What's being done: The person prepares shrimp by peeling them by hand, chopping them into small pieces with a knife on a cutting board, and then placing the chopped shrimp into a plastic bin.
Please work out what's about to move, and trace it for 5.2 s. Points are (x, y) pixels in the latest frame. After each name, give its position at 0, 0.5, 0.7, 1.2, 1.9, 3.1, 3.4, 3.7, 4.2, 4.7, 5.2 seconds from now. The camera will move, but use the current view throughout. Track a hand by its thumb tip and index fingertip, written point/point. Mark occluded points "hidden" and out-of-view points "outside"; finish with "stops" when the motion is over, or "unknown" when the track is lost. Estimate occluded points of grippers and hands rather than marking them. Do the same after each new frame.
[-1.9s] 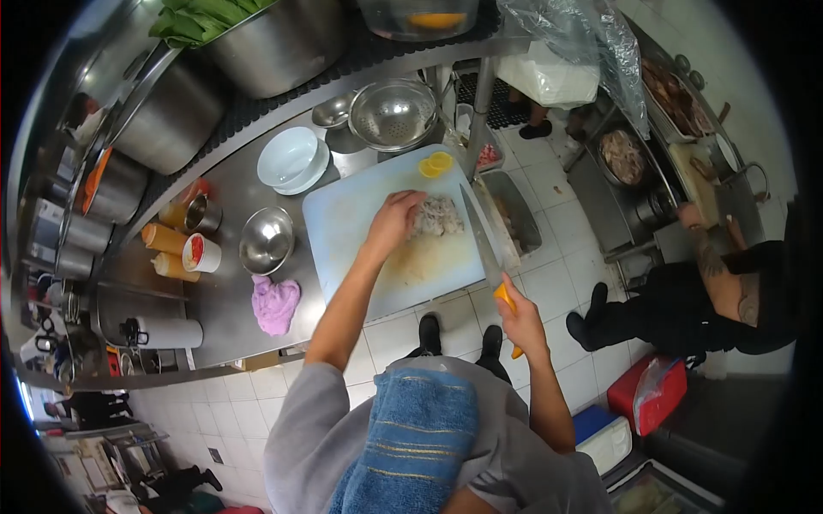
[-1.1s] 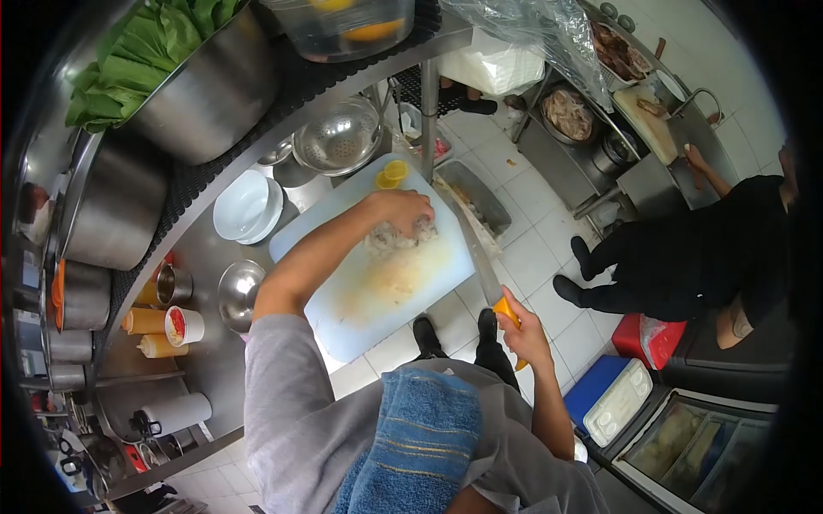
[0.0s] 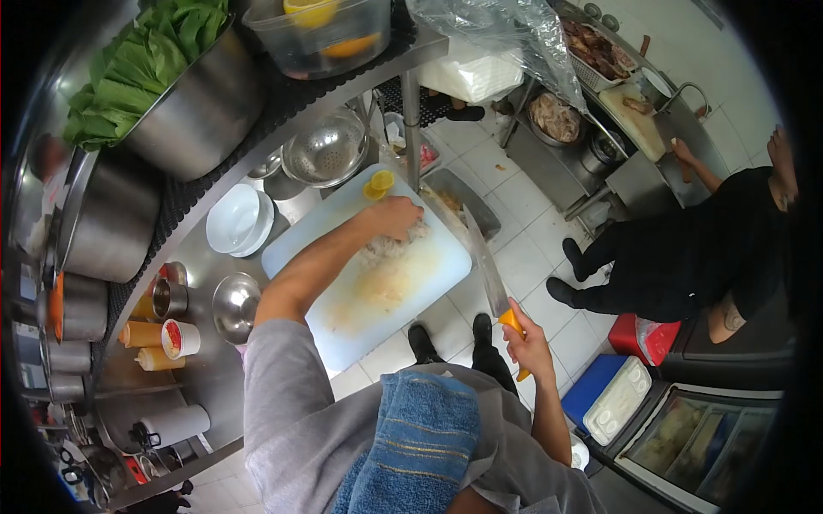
long knife with orange handle: (495, 285) (479, 276) (446, 289) (416, 307) (357, 286) (348, 283) (365, 282) (362, 276) (377, 282) (359, 289) (350, 297)
handful of peeled raw shrimp: (408, 229) (354, 224) (356, 289) (351, 314) (355, 303) (346, 308) (352, 306) (350, 307) (349, 312) stops
left hand: (400, 238)/(412, 219) (361, 243)/(366, 220) (358, 302)/(347, 278) (359, 302)/(351, 294) (359, 301)/(356, 296) (345, 301)/(341, 295) (351, 295)/(348, 289) (348, 303)/(345, 296) (342, 307)/(338, 303) stops
right hand: (504, 330)/(509, 299) (502, 323)/(500, 292) (485, 323)/(472, 294) (453, 334)/(434, 308) (390, 314)/(378, 289) (379, 307)/(362, 281) (404, 312)/(386, 284) (404, 315)/(385, 283) (418, 312)/(398, 287) (395, 313)/(377, 289) (388, 325)/(372, 301)

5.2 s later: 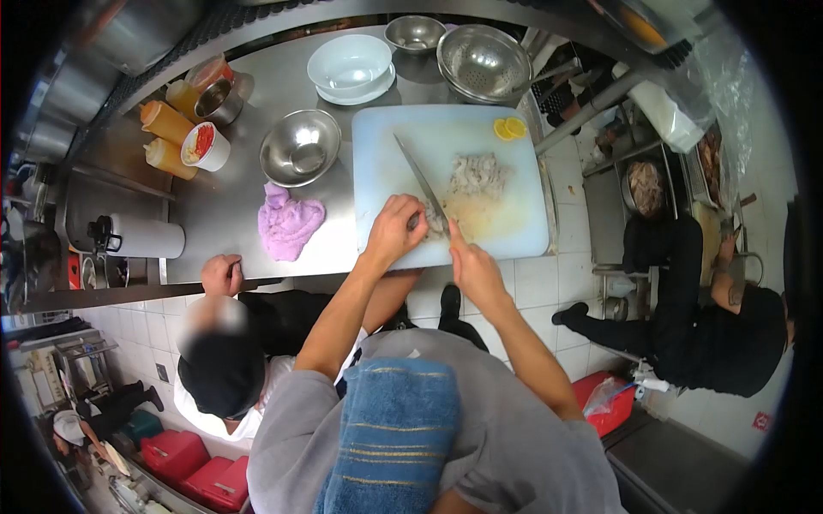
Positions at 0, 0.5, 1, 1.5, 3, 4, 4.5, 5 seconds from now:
long knife with orange handle: (435, 206) (468, 178) (469, 195) (452, 210) (456, 193) (449, 205) (438, 219) (434, 214)
left hand: (422, 213)/(421, 207) (424, 229)/(423, 218) (421, 228)/(420, 218) (419, 227)/(420, 220) (407, 228)/(405, 220) (427, 226)/(428, 218) stops
right hand: (453, 254)/(454, 222) (476, 239)/(486, 202) (480, 242)/(484, 206) (465, 249)/(470, 216) (464, 240)/(471, 205) (457, 244)/(464, 210) (455, 263)/(456, 228) (450, 268)/(452, 233)

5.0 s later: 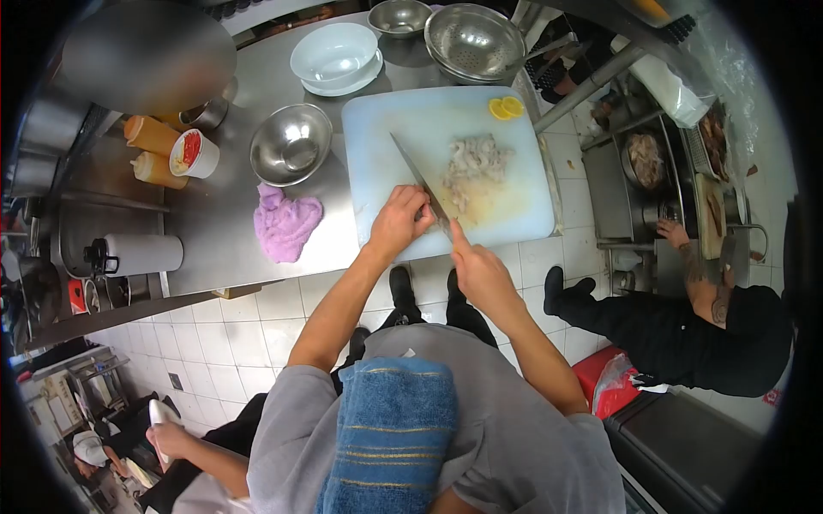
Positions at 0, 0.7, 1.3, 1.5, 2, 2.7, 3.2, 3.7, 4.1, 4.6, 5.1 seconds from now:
long knife with orange handle: (435, 203) (424, 190) (442, 194) (435, 203) (433, 212) (433, 195) (435, 207) (429, 213) (429, 213) (449, 176) (425, 215)
right hand: (455, 258)/(455, 221) (443, 242)/(444, 207) (462, 240)/(461, 205) (458, 255)/(458, 218) (459, 269)/(456, 230) (453, 230)/(452, 195) (457, 259)/(457, 222) (451, 268)/(449, 230) (449, 266)/(448, 227) (463, 220)/(464, 184) (451, 265)/(446, 228)

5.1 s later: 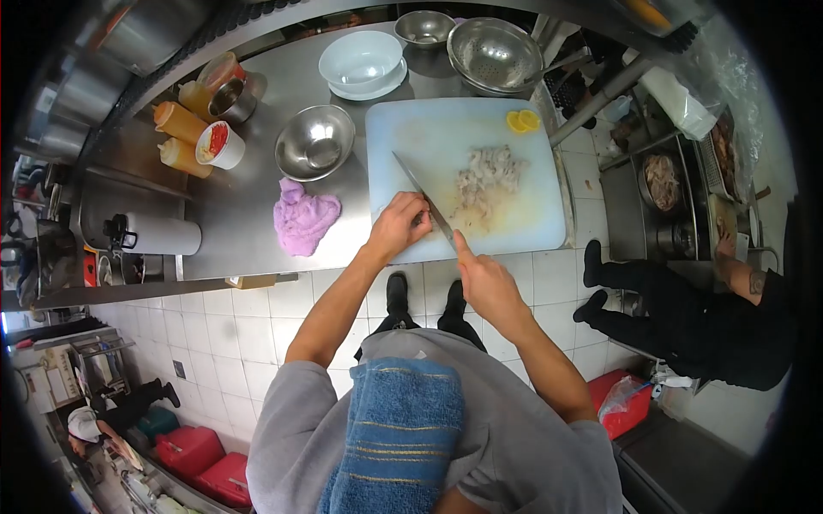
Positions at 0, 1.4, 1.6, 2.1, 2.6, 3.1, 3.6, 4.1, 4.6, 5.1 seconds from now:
long knife with orange handle: (438, 217) (433, 217) (429, 211) (449, 193) (430, 212) (424, 220) (410, 197) (430, 206) (436, 206) (430, 225)
handful of peeled raw shrimp: (450, 212) (448, 209) (449, 207) (454, 207) (449, 213) (449, 211) (449, 205) (469, 207) (458, 204) (450, 206)
left hand: (426, 215)/(425, 208) (422, 217)/(421, 210) (422, 216)/(420, 210) (413, 216)/(411, 209) (411, 217)/(410, 210) (417, 220)/(416, 214) (417, 221)/(416, 214) (404, 221)/(399, 213) (401, 218)/(399, 211) (416, 224)/(415, 217)
right hand: (461, 268)/(458, 231) (453, 269)/(452, 232) (454, 266)/(451, 227) (463, 238)/(465, 201) (457, 259)/(453, 224) (453, 273)/(449, 236) (436, 249)/(431, 215) (450, 244)/(444, 209) (462, 246)/(456, 212) (459, 267)/(451, 233)

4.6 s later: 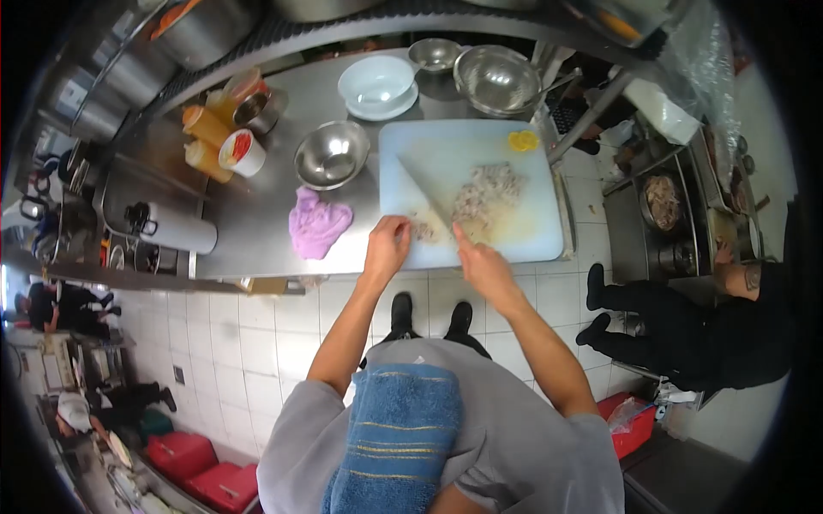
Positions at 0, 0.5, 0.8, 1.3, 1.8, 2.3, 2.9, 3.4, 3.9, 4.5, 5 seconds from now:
long knife with orange handle: (440, 215) (433, 231) (430, 226) (427, 212) (436, 204) (442, 205) (435, 223) (424, 208) (432, 207) (423, 219) (422, 218)
left hand: (407, 226)/(406, 220) (421, 231)/(421, 225) (424, 233)/(423, 226) (429, 231)/(428, 224) (436, 233)/(434, 224) (428, 231)/(428, 223) (429, 233)/(429, 226) (428, 232)/(428, 225) (411, 226)/(411, 220) (404, 230)/(403, 224) (383, 230)/(382, 225)
right hand: (463, 253)/(459, 220) (459, 270)/(453, 238) (458, 268)/(450, 237) (450, 242)/(445, 214) (452, 247)/(455, 214) (455, 247)/(459, 213) (455, 270)/(453, 236) (440, 254)/(440, 222) (453, 249)/(452, 215) (443, 259)/(442, 225) (443, 267)/(440, 235)

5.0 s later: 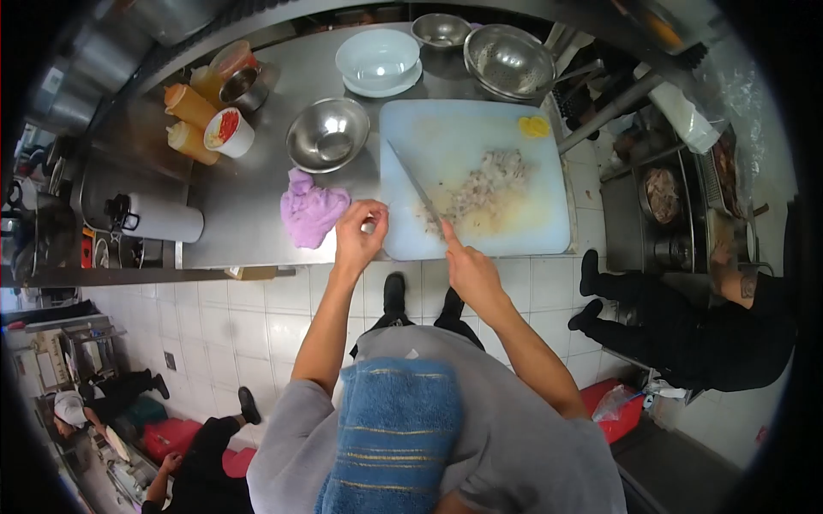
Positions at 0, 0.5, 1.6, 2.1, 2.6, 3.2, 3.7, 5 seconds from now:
long knife with orange handle: (428, 207) (463, 198) (463, 204) (535, 261) (527, 275) (556, 264) (529, 268) (485, 181)
handful of peeled raw shrimp: (463, 202) (472, 194) (486, 197) (482, 198) (476, 203) (479, 208) (477, 208) (469, 206)
left hand: (385, 219)/(385, 214) (425, 223)/(427, 215) (493, 219)/(489, 162) (476, 174)/(469, 158) (458, 185)/(470, 187) (464, 191)/(476, 195) (448, 188)/(467, 186) (426, 182)/(422, 180)
right hand: (449, 260)/(447, 225) (474, 238)/(478, 203) (489, 256)/(506, 216) (552, 314)/(562, 284) (543, 323)/(548, 300) (570, 318)/(575, 294) (549, 317)/(552, 294) (510, 222)/(505, 192)

